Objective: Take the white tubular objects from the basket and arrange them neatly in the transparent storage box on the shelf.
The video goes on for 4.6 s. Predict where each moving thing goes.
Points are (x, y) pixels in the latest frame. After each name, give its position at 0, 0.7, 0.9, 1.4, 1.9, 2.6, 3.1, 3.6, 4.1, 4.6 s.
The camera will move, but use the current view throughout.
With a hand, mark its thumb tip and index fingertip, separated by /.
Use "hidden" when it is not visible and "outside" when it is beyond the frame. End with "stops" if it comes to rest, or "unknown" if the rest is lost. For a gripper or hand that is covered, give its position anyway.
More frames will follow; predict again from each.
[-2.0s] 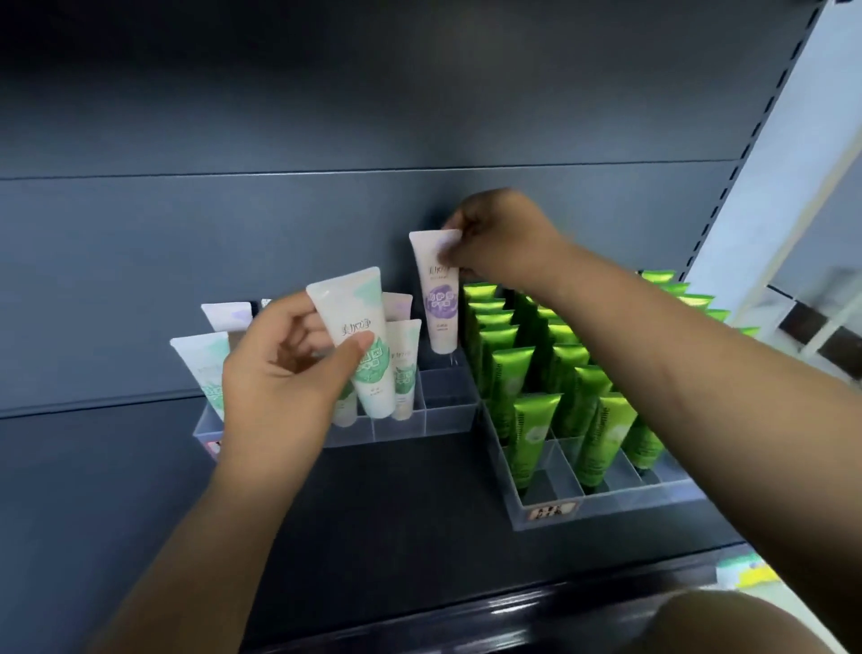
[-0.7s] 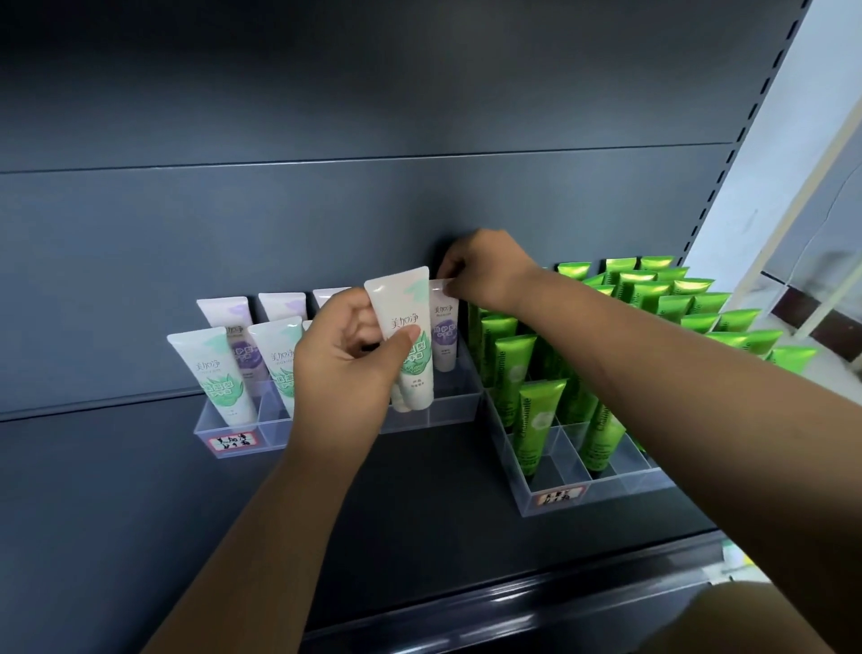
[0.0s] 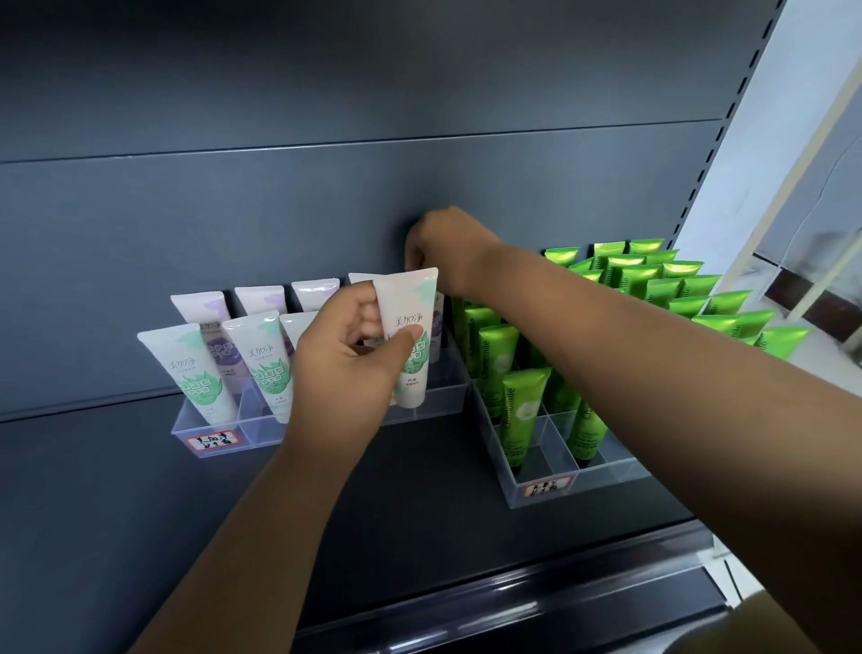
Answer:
white tube with purple label: (436, 321) (439, 316) (423, 288) stops
white tube with green label: (409, 334) (415, 338) (416, 336) (432, 335) (435, 317) (446, 344) (443, 347) (393, 351) stops
left hand: (412, 329)/(399, 294) (416, 333)/(404, 300) (416, 330)/(405, 296) (430, 317)/(415, 290) (422, 285)/(412, 263) (428, 306)/(422, 296) (421, 317)/(419, 300) (350, 307)/(343, 295) (170, 339)/(167, 316) (152, 368)/(158, 320)
right hand: (433, 261)/(416, 270) (431, 260)/(418, 268) (412, 237)/(408, 244) (427, 276)/(412, 274) (441, 252)/(418, 253) (444, 284)/(432, 286) (444, 288)/(443, 295) (386, 272)/(386, 278) (259, 294)/(253, 299) (238, 323)/(233, 317)

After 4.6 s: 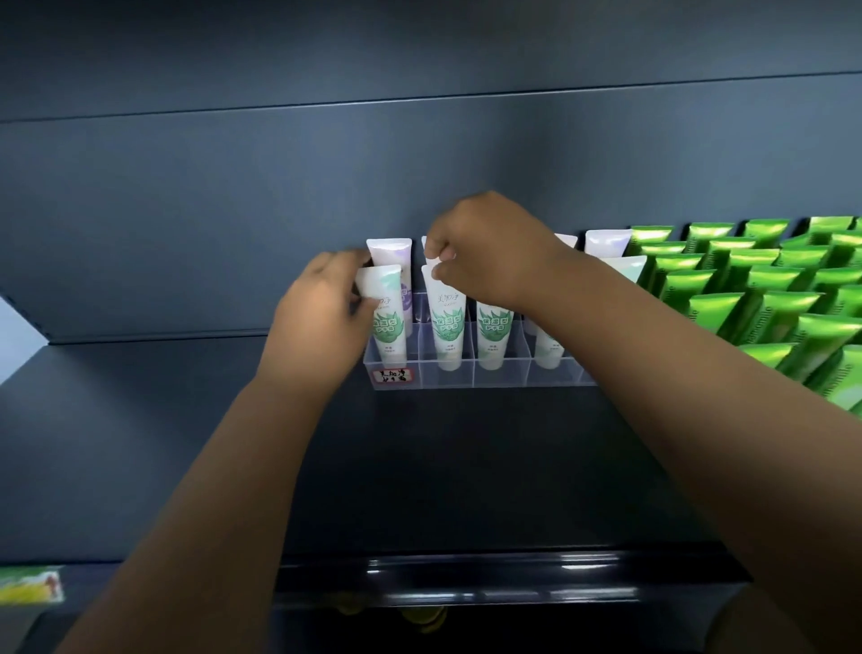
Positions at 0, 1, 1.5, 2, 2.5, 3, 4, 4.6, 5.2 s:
left hand: (365, 301)/(374, 258) (373, 298)/(376, 263) (404, 256)/(391, 224) (490, 268)/(490, 245) (495, 271)/(502, 269) (488, 268)/(496, 263) (527, 256)/(527, 246) (558, 280)/(562, 261) (550, 279)/(563, 259)
right hand: (441, 268)/(434, 262) (445, 264)/(437, 261) (524, 186)/(518, 200) (516, 233)/(501, 234) (513, 234)/(506, 239) (505, 234)/(502, 235) (559, 199)/(534, 211) (580, 227)/(562, 235) (575, 229)/(560, 228)

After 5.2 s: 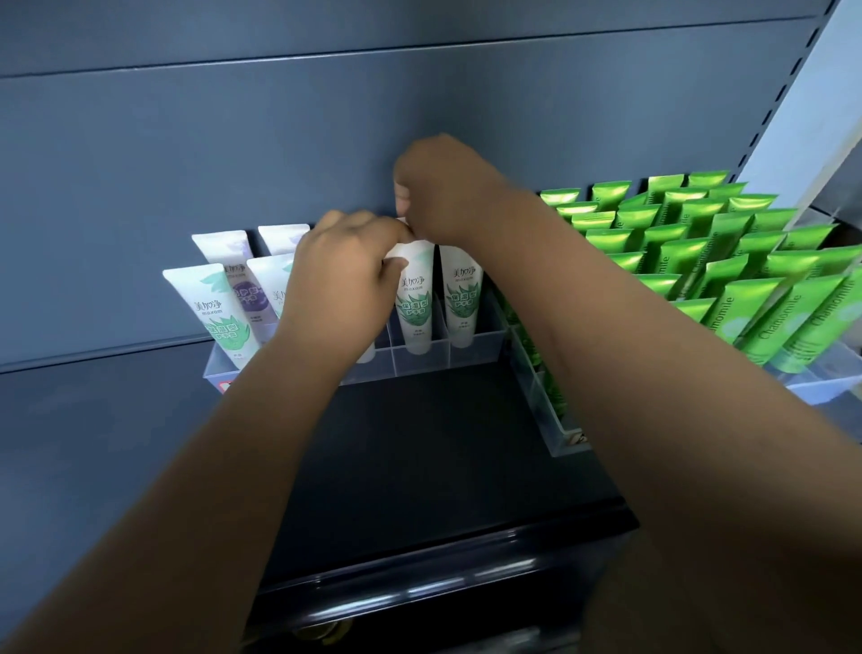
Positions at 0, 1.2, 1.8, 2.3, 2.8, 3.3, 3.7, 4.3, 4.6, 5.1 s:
left hand: (392, 263)/(403, 240) (394, 255)/(412, 233) (415, 260)/(424, 233) (429, 266)/(438, 237) stops
right hand: (420, 206)/(407, 206) (425, 212)/(422, 204) (467, 180)/(464, 186) (470, 190)/(469, 195) (460, 198)/(469, 195) (460, 196)/(450, 199) (467, 197)/(458, 203) (461, 193)/(469, 199) (454, 199)/(451, 202) (465, 196)/(465, 201)

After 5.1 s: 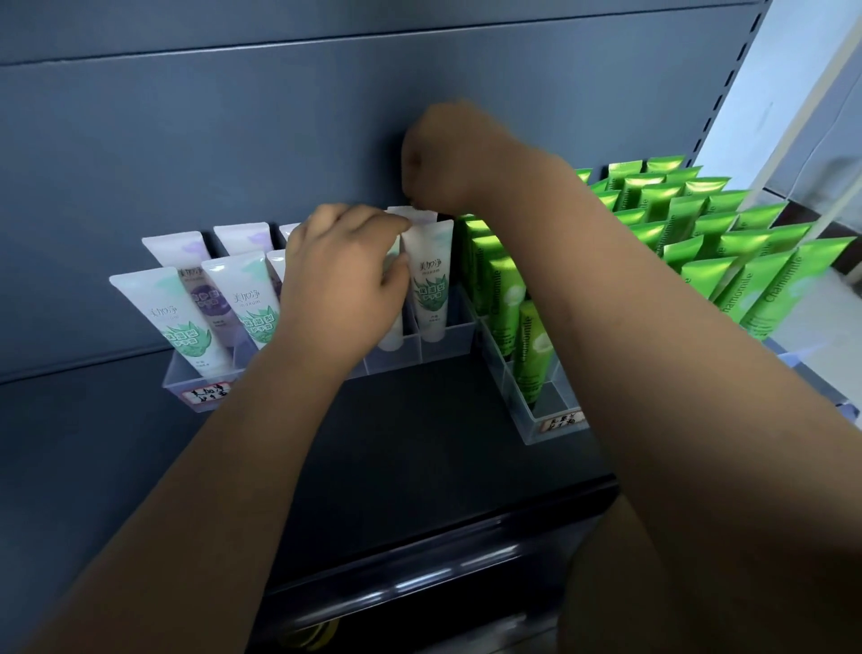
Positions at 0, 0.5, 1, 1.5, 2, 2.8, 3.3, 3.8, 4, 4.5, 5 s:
white tube with green label: (430, 281) (434, 283) (444, 283) (451, 283) (466, 278) stops
left hand: (392, 255)/(401, 227) (410, 240)/(405, 224) (402, 234)/(408, 225) (409, 228)/(417, 231) (402, 192)/(410, 184) (395, 187)/(392, 193) (397, 186)/(393, 190) (409, 181)/(401, 189) (417, 169)/(411, 177) (553, 317)/(539, 292) (536, 325)/(543, 309)
right hand: (427, 188)/(428, 193) (457, 210)/(449, 220) (457, 208)/(457, 220) (460, 210)/(456, 221) (440, 189)/(440, 187) (447, 189)/(439, 190) (449, 191)/(439, 196) (443, 187)/(438, 190) (469, 172)/(468, 182) (594, 253)/(577, 255) (587, 294)/(571, 292)

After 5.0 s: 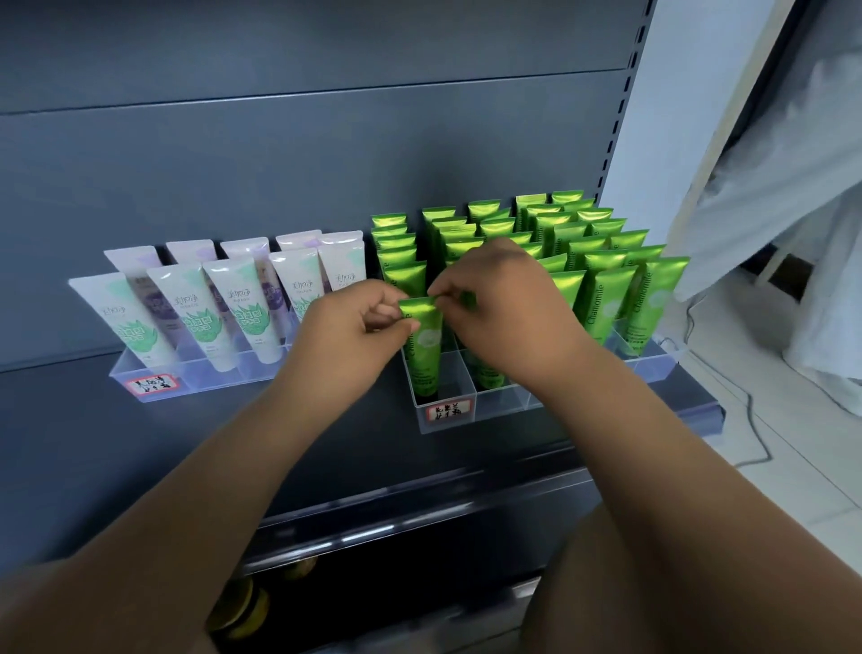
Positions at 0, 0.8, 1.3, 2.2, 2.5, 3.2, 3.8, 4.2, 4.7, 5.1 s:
left hand: (412, 323)/(413, 308) (367, 265)/(372, 262) (393, 262)/(394, 270) (387, 272)/(394, 268) (371, 265)/(384, 263) (373, 255)/(385, 248) (369, 258)/(381, 250) (394, 219)/(398, 235) (487, 294)/(489, 293) (480, 297)/(484, 290)
right hand: (453, 298)/(440, 296) (437, 226)/(427, 234) (432, 250)/(437, 262) (434, 252)/(431, 265) (430, 252)/(432, 264) (428, 229)/(423, 230) (429, 229)/(426, 236) (467, 228)/(462, 240) (518, 284)/(499, 283) (509, 280)/(492, 278)

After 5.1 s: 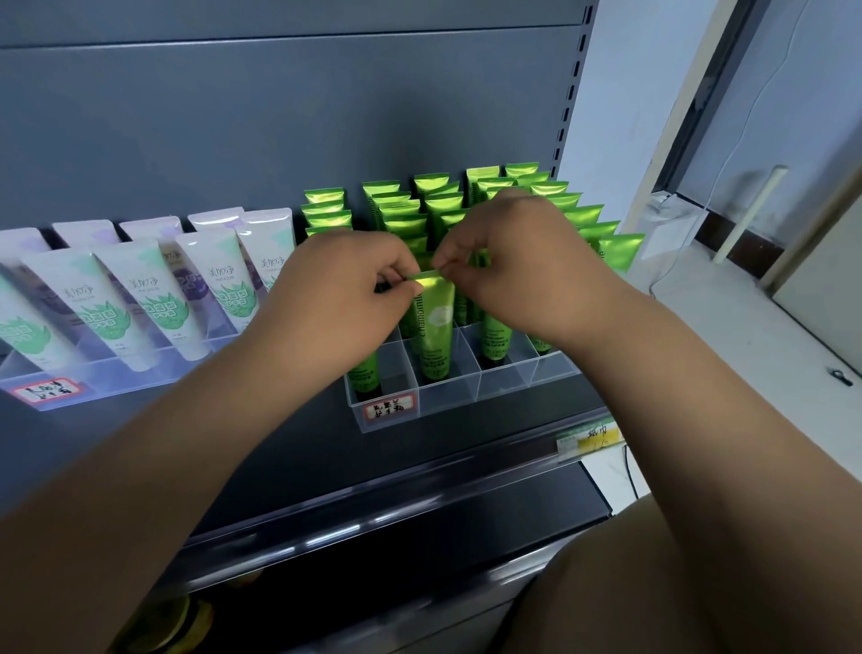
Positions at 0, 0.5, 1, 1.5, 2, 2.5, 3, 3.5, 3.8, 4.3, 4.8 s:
left hand: (415, 281)/(420, 273) (383, 239)/(396, 242) (398, 245)/(407, 251) (395, 252)/(406, 256) (373, 221)/(374, 225) (378, 220)/(387, 228) (383, 223)/(393, 233) (382, 225)/(392, 236) (384, 229)/(396, 239) (389, 229)/(397, 237) (386, 215)/(387, 218)
right hand: (447, 262)/(429, 260) (465, 233)/(451, 237) (447, 241)/(440, 247) (443, 235)/(435, 241) (438, 214)/(430, 218) (426, 218)/(419, 222) (431, 216)/(423, 221) (426, 213)/(419, 219) (428, 214)/(420, 220) (441, 210)/(428, 217) (504, 195)/(493, 208)

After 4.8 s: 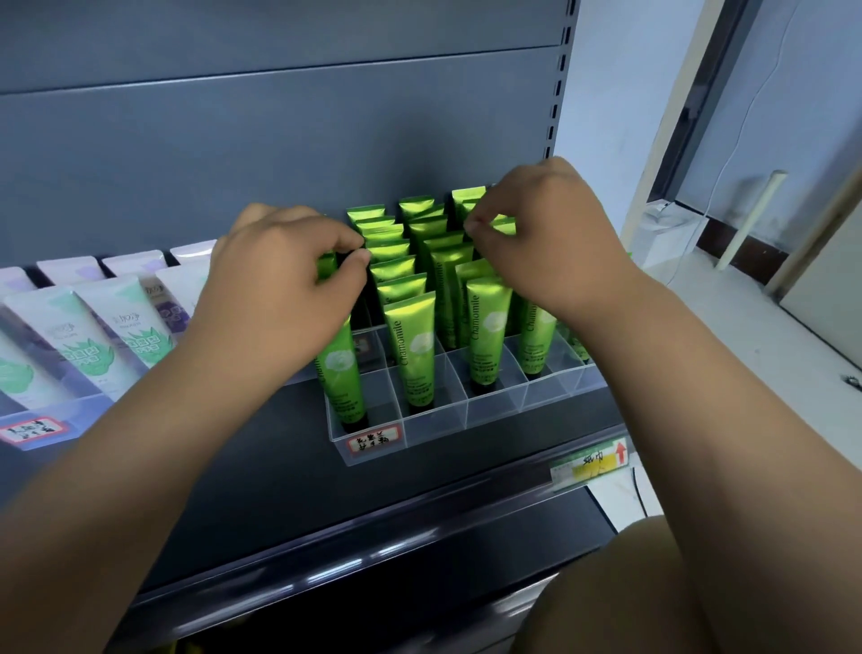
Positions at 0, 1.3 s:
left hand: (359, 245)/(363, 248) (459, 275)/(456, 282)
right hand: (482, 219)/(473, 232) (509, 269)/(486, 273)

